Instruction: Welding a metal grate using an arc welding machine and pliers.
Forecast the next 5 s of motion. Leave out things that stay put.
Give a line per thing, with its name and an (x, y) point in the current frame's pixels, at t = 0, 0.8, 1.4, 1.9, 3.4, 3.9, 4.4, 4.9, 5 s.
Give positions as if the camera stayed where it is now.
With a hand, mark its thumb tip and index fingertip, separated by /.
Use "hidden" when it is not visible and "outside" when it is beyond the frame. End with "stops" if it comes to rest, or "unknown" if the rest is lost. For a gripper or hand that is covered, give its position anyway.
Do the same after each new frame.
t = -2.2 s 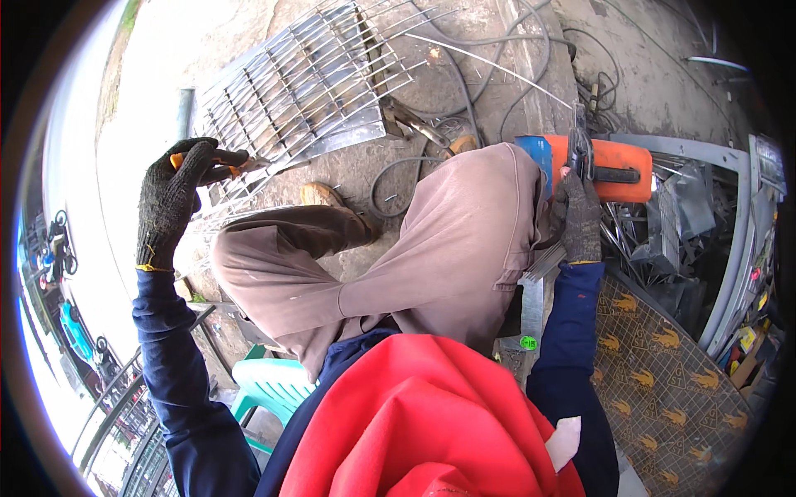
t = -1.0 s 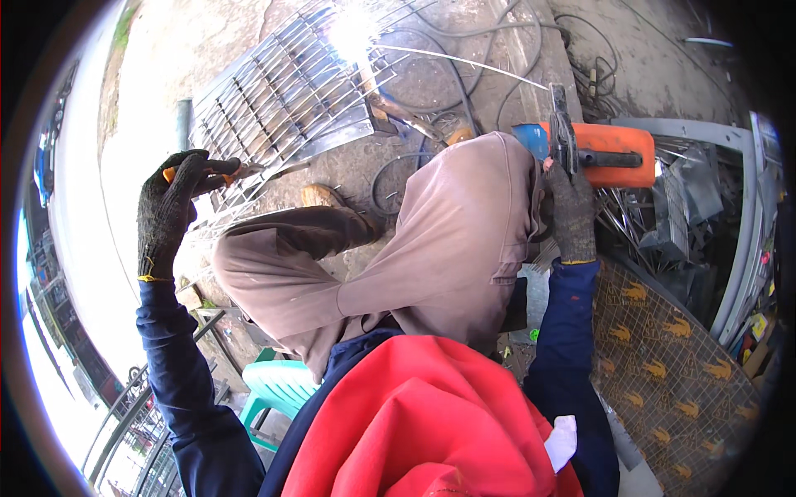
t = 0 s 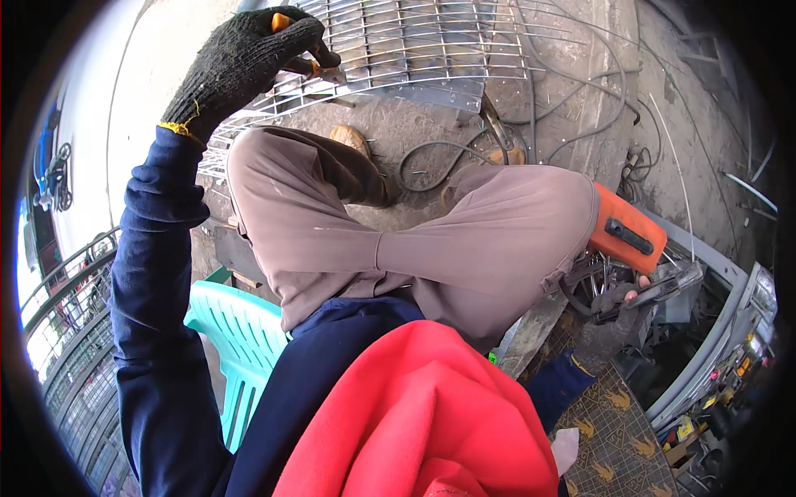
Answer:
orange and black pliers: (313, 65) (312, 71) (323, 71) (313, 75) (329, 72) (316, 74) (326, 66) (314, 76) (310, 77)
welding electrode holder with rod: (665, 286) (503, 322) (485, 308) (480, 308) (482, 307) (479, 307) (481, 304) (488, 309) (488, 309)
left hand: (313, 28)/(310, 28) (323, 22)/(316, 47) (340, 17)/(330, 41) (328, 22)/(320, 42) (328, 20)/(323, 46) (328, 20)/(314, 44) (336, 24)/(329, 27) (327, 17)/(317, 40) (320, 19)/(313, 43)
right hand: (630, 304)/(637, 279) (478, 331)/(518, 307) (480, 324)/(504, 287) (481, 325)/(502, 283) (479, 324)/(502, 282) (480, 324)/(501, 281) (481, 322)/(501, 279) (482, 328)/(506, 288) (481, 328)/(505, 286)

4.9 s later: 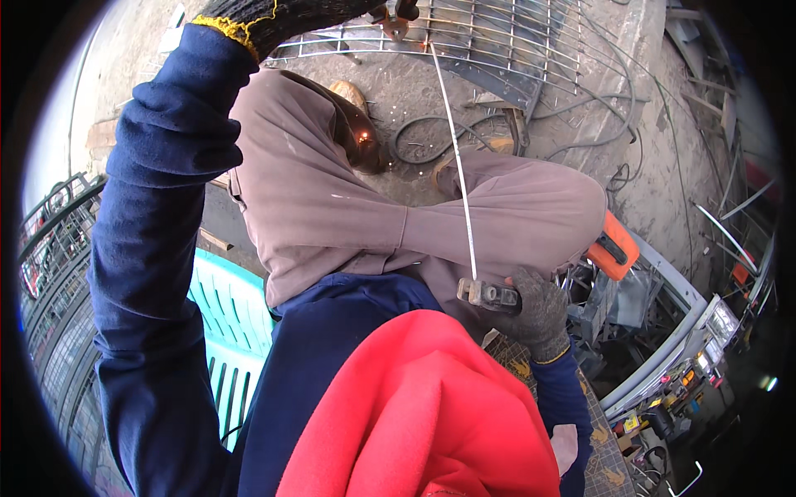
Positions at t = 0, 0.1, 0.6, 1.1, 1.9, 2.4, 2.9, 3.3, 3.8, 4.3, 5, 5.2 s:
right hand: (479, 313)/(510, 278) (478, 313)/(509, 277) (477, 307)/(510, 281) (478, 312)/(511, 273) (478, 307)/(510, 278) (478, 308)/(513, 271) (477, 308)/(509, 273) (478, 307)/(508, 270) (478, 308)/(509, 274) (478, 306)/(511, 267) (477, 300)/(516, 261) (480, 296)/(520, 260)

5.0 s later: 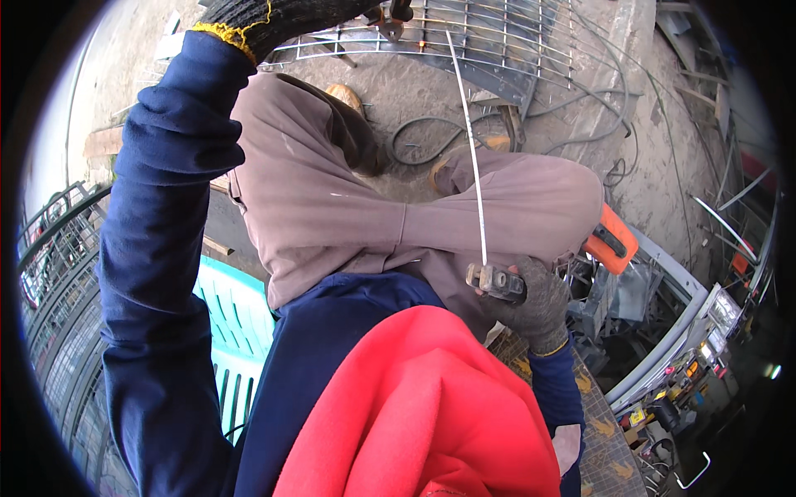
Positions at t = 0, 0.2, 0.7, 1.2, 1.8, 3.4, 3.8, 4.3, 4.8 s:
orange and black pliers: (389, 21) (387, 18) (307, 29) (287, 67) (262, 65) (302, 0) outside (307, 1) outside
welding electrode holder with rod: (496, 282) (501, 280) (509, 278) (509, 278) (513, 286) (513, 289) (513, 287) (513, 286) (492, 295)
left hand: outside outside (289, 45)/(293, 14) (271, 100)/(270, 67) (225, 78)/(231, 62) outside outside outside outside
right hand: (480, 297)/(518, 257) (484, 293)/(521, 255) (486, 289)/(527, 258) (483, 288)/(527, 257) (487, 295)/(525, 266) (484, 298)/(524, 271) (486, 296)/(526, 262) (486, 298)/(528, 259) (478, 299)/(512, 273)

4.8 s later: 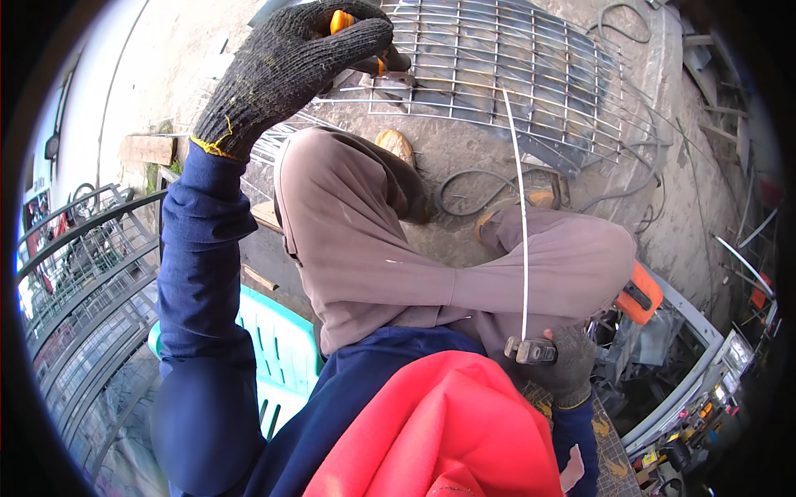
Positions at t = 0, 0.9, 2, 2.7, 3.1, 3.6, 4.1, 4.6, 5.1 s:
orange and black pliers: (386, 62) (384, 62) (307, 88) (381, 110) (387, 92) (402, 90) (418, 93) (413, 89) (404, 88)
welding electrode holder with rod: (531, 352) (530, 333) (547, 326) (543, 325) stops
left hand: (404, 19)/(384, 30) (362, 43)/(361, 33) (291, 125)/(290, 120) (347, 147)/(342, 118) (347, 115)/(358, 93) (358, 108)/(361, 104) (361, 101)/(360, 96) (361, 96)/(362, 80) (346, 102)/(344, 89)
right hand: (517, 354)/(551, 333) (514, 344)/(548, 320) (521, 336)/(563, 313) stops

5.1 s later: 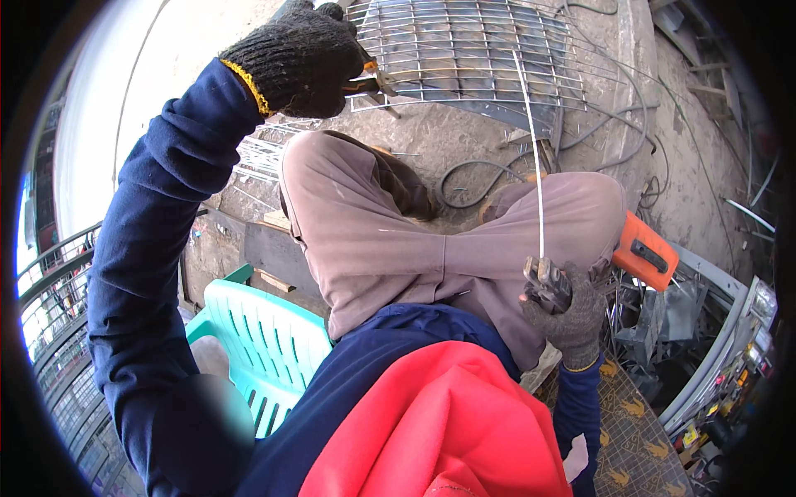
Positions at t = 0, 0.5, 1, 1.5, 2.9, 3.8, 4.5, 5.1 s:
orange and black pliers: (369, 76) (314, 92) (329, 92) (326, 90) (321, 95) (339, 79) (348, 77) (359, 77)
left hand: (324, 93)/(322, 85) (282, 121)/(278, 109) (294, 114)/(302, 99) (289, 112)/(298, 101) (284, 122)/(283, 108) (330, 91)/(314, 80) (335, 88)/(322, 71) (365, 66)/(300, 68)

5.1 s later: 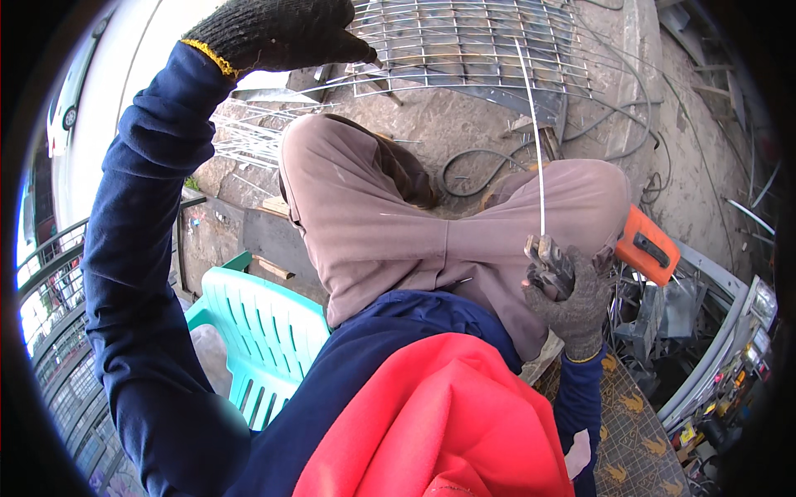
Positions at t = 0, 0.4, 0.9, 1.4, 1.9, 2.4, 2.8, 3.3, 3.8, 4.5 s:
welding electrode holder with rod: (549, 266) (549, 265) (550, 266) (544, 272) (509, 292) stops
left hand: (373, 46)/(306, 47) (388, 47)/(311, 47) (391, 48)/(319, 44) (383, 48)/(316, 46) (381, 48)/(321, 35) stops
right hand: (528, 284)/(572, 247) (527, 291)/(570, 253) (530, 285)/(573, 247) (526, 293)/(564, 256) (511, 310)/(533, 273) (512, 309)/(536, 276) (511, 308)/(534, 277) (509, 307)/(531, 268) stops

